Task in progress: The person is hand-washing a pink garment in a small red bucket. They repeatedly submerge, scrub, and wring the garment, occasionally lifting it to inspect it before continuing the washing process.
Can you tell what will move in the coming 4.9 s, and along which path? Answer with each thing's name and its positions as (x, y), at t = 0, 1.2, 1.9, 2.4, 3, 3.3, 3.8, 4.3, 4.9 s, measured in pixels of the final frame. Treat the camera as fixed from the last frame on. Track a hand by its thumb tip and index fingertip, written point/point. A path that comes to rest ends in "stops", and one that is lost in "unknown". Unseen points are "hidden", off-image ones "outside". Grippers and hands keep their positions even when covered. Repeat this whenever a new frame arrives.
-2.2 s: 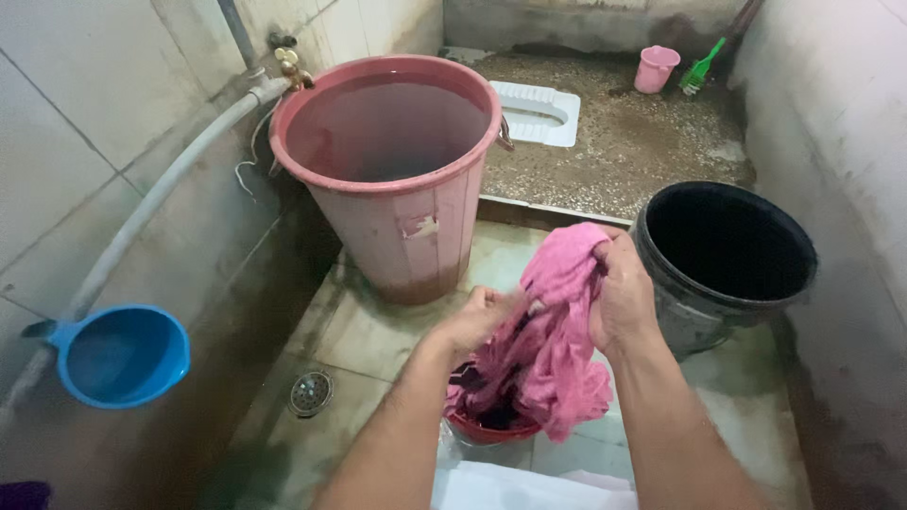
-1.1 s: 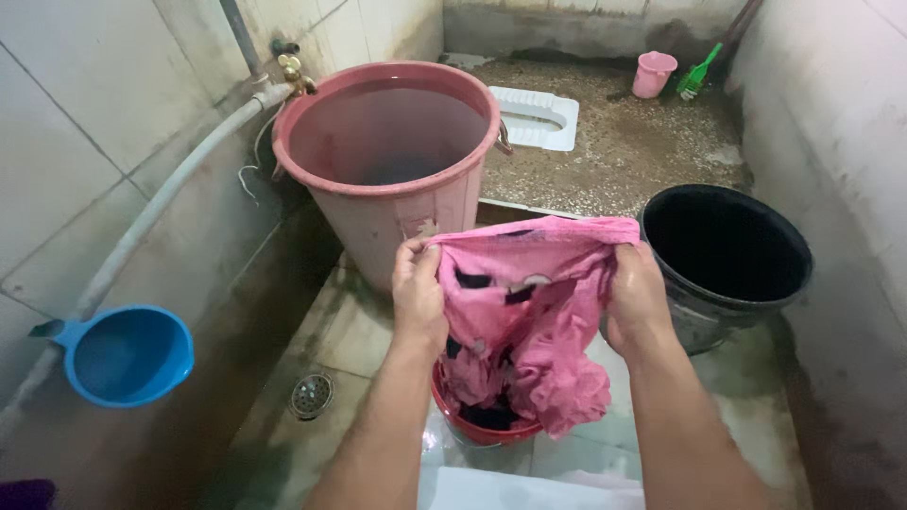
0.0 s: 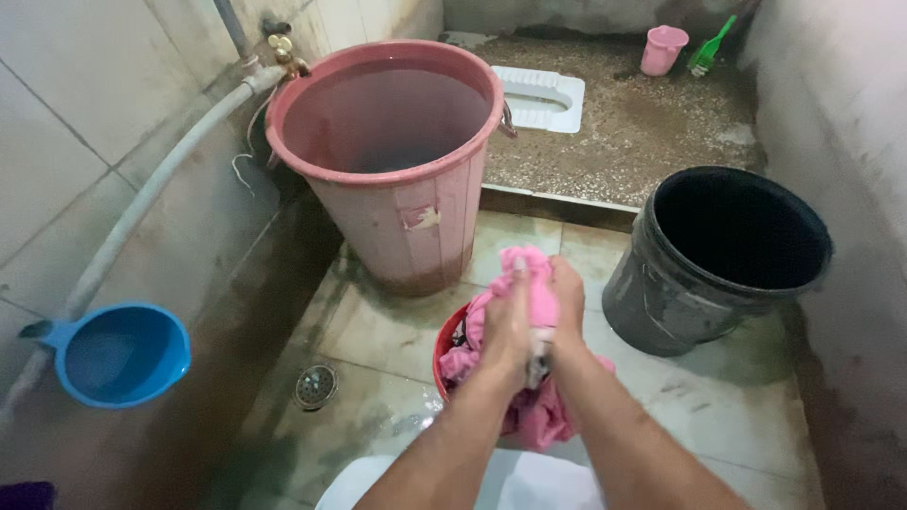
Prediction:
pink patterned garment: (536, 319) (545, 313) (506, 340) (512, 331) (542, 341) (506, 323) (540, 326) (547, 335) (512, 344)
left hand: (520, 278)/(536, 294) (521, 277)/(543, 297) (481, 250)/(501, 260) (502, 260)/(525, 273) (521, 276)/(539, 293) (458, 233)/(499, 248) (526, 263)/(543, 277) (534, 278)/(550, 297) (495, 253)/(509, 275)
right hand: (536, 256)/(531, 272) (544, 242)/(540, 254) (504, 277)/(502, 283) (526, 253)/(519, 263) (544, 243)/(533, 253) (528, 254)/(525, 283) (550, 242)/(547, 264) (551, 248)/(548, 261) (522, 269)/(519, 285)

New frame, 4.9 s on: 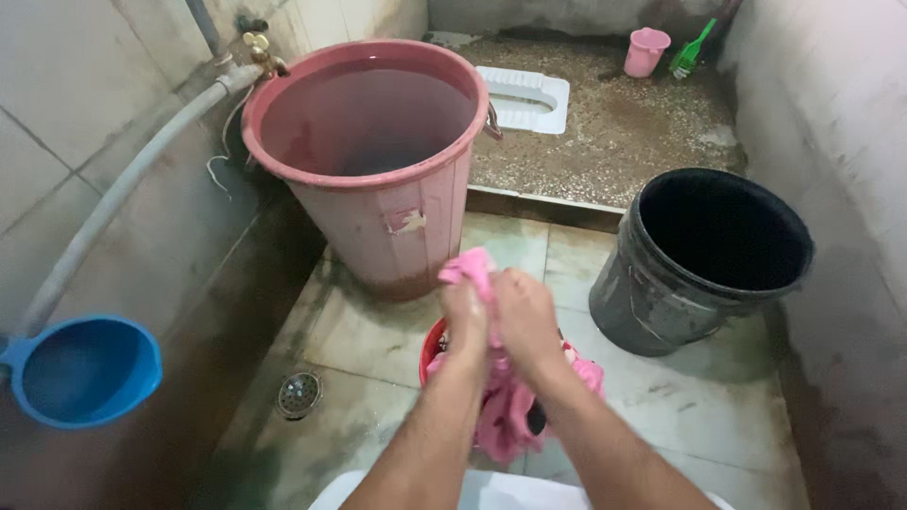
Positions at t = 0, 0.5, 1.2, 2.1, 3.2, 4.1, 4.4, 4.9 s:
pink patterned garment: (496, 354) (524, 352) (491, 367) (490, 353) (531, 359) (518, 320) (517, 362) (532, 333)
left hand: (478, 260)/(492, 283) (505, 279)/(520, 292) (449, 254)/(471, 264) (465, 260)/(482, 271) (514, 272)/(528, 292) (449, 236)/(447, 238) (506, 282)/(515, 256) (484, 324)/(474, 306)
right hand: (506, 276)/(503, 292) (528, 250)/(513, 267) (484, 284)/(485, 308) (493, 284)/(490, 303) (516, 264)/(521, 275) (602, 246)/(601, 246) (508, 314)/(506, 249) (576, 238)/(568, 221)

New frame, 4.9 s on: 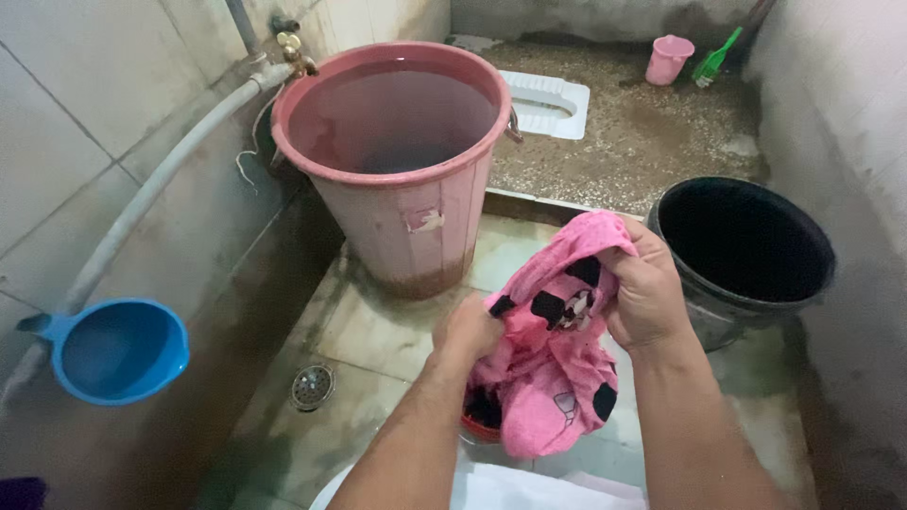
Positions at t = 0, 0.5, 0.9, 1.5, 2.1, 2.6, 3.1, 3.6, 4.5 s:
pink patterned garment: (550, 333) (541, 311) (532, 345) (521, 370) (551, 353) (563, 357) (540, 348) (504, 342) (506, 342)
left hand: (501, 324)/(491, 305) (437, 247)/(462, 238) (473, 252)/(492, 244) (482, 265)/(504, 281) (531, 284)/(548, 306) (562, 280)/(566, 308) (524, 263)/(542, 273) (492, 250)/(503, 259) (523, 280)/(528, 296)
right hand: (599, 241)/(591, 224) (657, 213)/(649, 206) (574, 255)/(550, 247) (518, 281)/(508, 282) (560, 261)/(546, 272) (567, 254)/(548, 260) (549, 275)/(543, 288) (517, 298)/(508, 306) (530, 278)/(525, 302)

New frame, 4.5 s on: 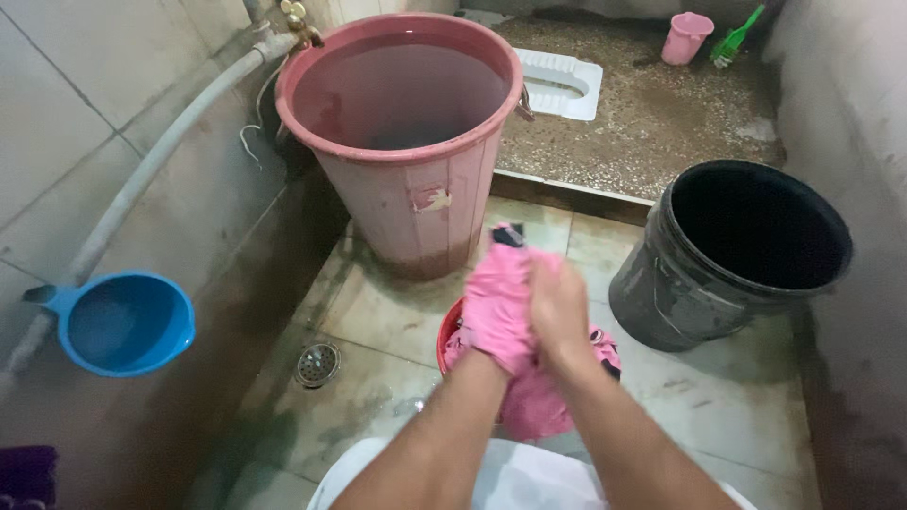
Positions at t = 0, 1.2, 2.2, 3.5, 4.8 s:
pink patterned garment: (513, 326) (555, 322) (529, 344) (540, 333) (558, 322)
left hand: (532, 263)/(536, 279) (540, 248)/(552, 262) (509, 252)/(532, 262) (524, 249)/(541, 255) (531, 314)/(518, 268)
right hand: (539, 261)/(533, 286) (546, 249)/(546, 252) (537, 271)/(526, 278) (534, 260)/(539, 249) (612, 233)/(598, 222)

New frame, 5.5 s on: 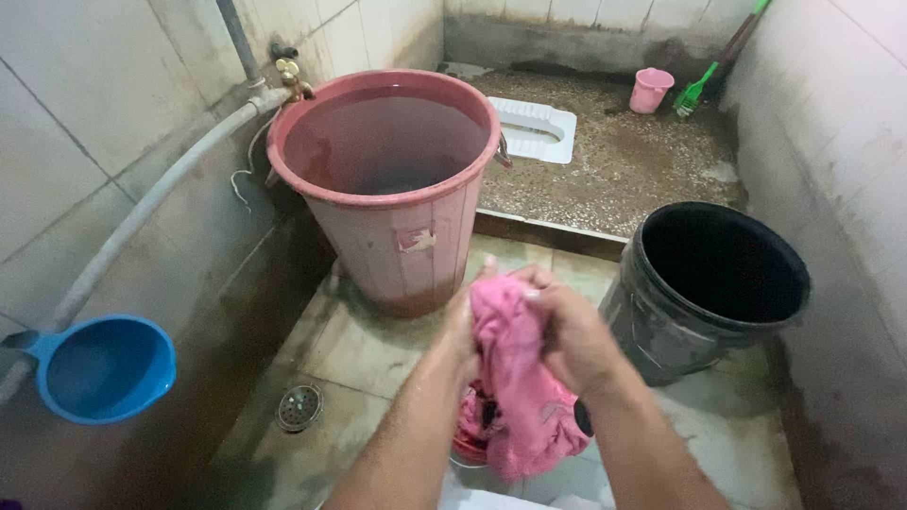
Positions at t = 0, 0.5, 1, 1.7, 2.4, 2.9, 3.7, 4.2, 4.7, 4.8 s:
pink patterned garment: (516, 371) (525, 395) (514, 408) (520, 399) (536, 387) (527, 394) (543, 382) (530, 346) (517, 400) (535, 398)
left hand: (489, 258)/(519, 273) (477, 268)/(507, 289) (468, 269)/(497, 286) (492, 284)/(502, 297) (516, 290)/(527, 304) (519, 294)/(527, 306) (525, 302)/(539, 307) (462, 248)/(486, 258) (492, 275)/(513, 277) (508, 287)/(531, 296)
right hand: (530, 294)/(516, 291) (516, 285)/(514, 308) (495, 310)/(493, 332) (527, 291)/(518, 305) (534, 286)/(533, 289) (524, 288)/(528, 299) (564, 269)/(539, 274) (590, 258)/(553, 261) (510, 288)/(510, 301) (544, 259)/(538, 284)

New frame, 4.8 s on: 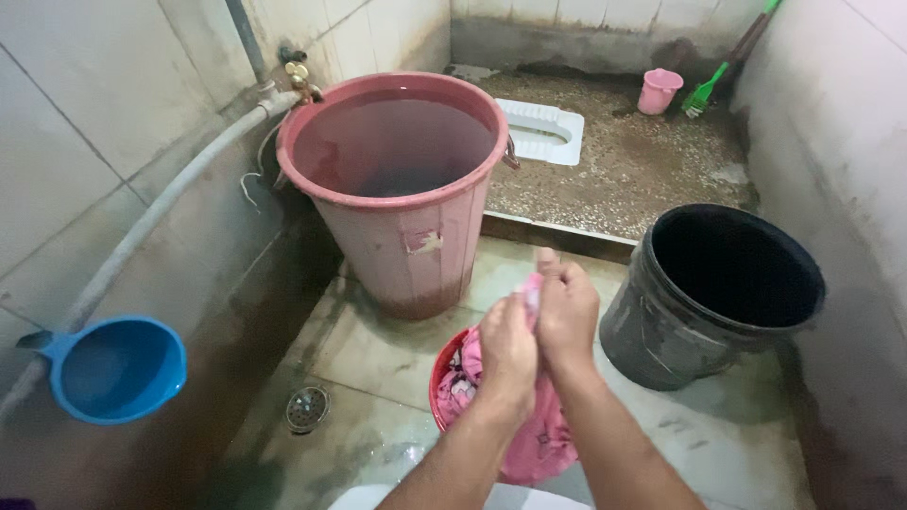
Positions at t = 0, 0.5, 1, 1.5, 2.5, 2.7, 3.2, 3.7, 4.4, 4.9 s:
pink patterned garment: (539, 404) (529, 394) (534, 387) (525, 388) (581, 401) (558, 395) (536, 307) (539, 350) (505, 357) (534, 349)
left hand: (511, 291)/(534, 300) (512, 282)/(532, 298) (494, 289)/(487, 305) (476, 343)/(463, 356) (517, 331)/(515, 329) (499, 331)/(500, 334) (470, 301)/(517, 325) (515, 300)/(539, 304) (490, 299)/(508, 307) (519, 326)/(529, 325)
right hand: (547, 263)/(541, 288) (551, 270)/(534, 287) (565, 306)/(558, 288) (525, 445)/(496, 398) (533, 400)/(542, 394) (545, 366)/(548, 364) (585, 202)/(570, 202) (560, 298)/(559, 302) (505, 297)/(501, 293) (537, 285)/(533, 291)

